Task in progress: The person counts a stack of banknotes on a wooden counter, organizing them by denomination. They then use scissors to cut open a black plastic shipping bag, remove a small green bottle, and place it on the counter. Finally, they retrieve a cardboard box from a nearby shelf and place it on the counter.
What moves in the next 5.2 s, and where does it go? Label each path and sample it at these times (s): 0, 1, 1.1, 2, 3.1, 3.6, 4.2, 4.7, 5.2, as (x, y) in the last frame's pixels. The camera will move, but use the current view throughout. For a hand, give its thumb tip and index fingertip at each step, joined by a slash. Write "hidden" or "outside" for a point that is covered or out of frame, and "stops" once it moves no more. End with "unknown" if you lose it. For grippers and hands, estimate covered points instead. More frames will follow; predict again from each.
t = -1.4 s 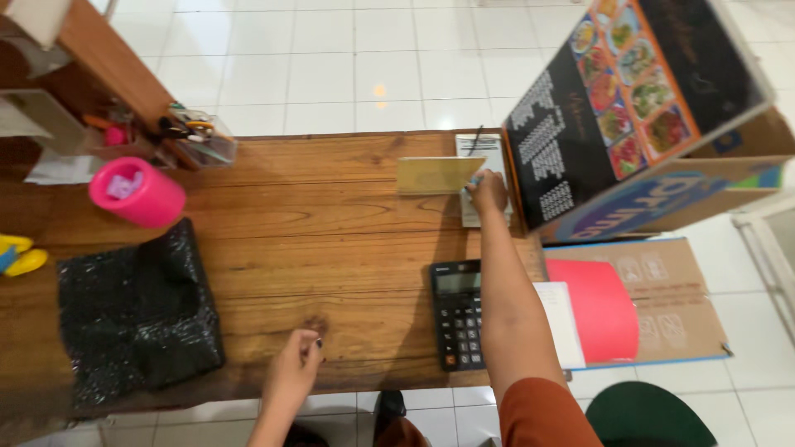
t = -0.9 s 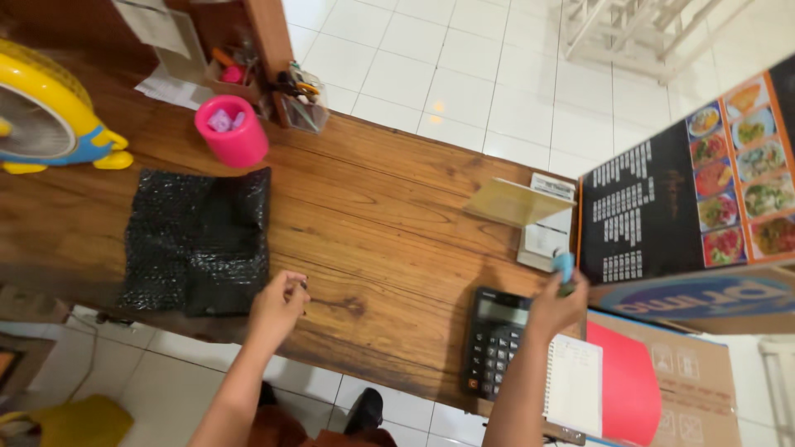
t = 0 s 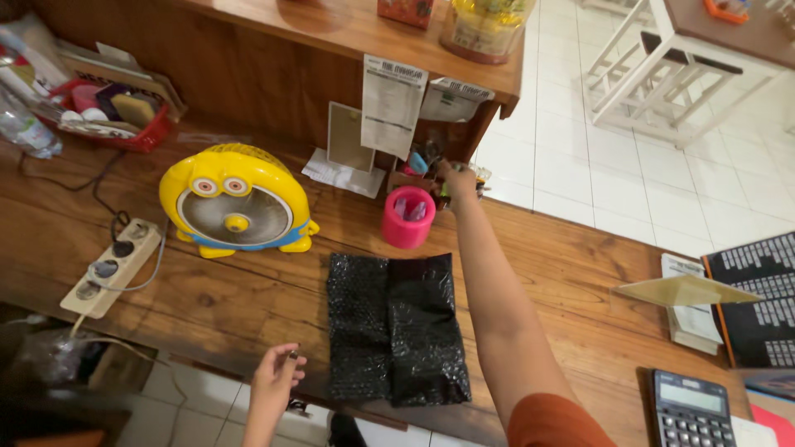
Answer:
small light-blue stapler-like item: (419, 163) (398, 161) stops
small green bottle: (443, 195) (454, 236) (455, 240) (455, 240) (455, 240) (455, 240) (455, 240) (455, 240) hidden
long cardboard vacuum cleaner box: hidden hidden hidden hidden hidden hidden (320, 351) (600, 410) (560, 349)
left hand: (293, 357)/(295, 348) (298, 408)/(293, 393) (288, 428)/(280, 412) outside unknown
right hand: (443, 161)/(443, 163) (443, 245)/(459, 224) (410, 270)/(413, 249) outside outside outside outside outside outside

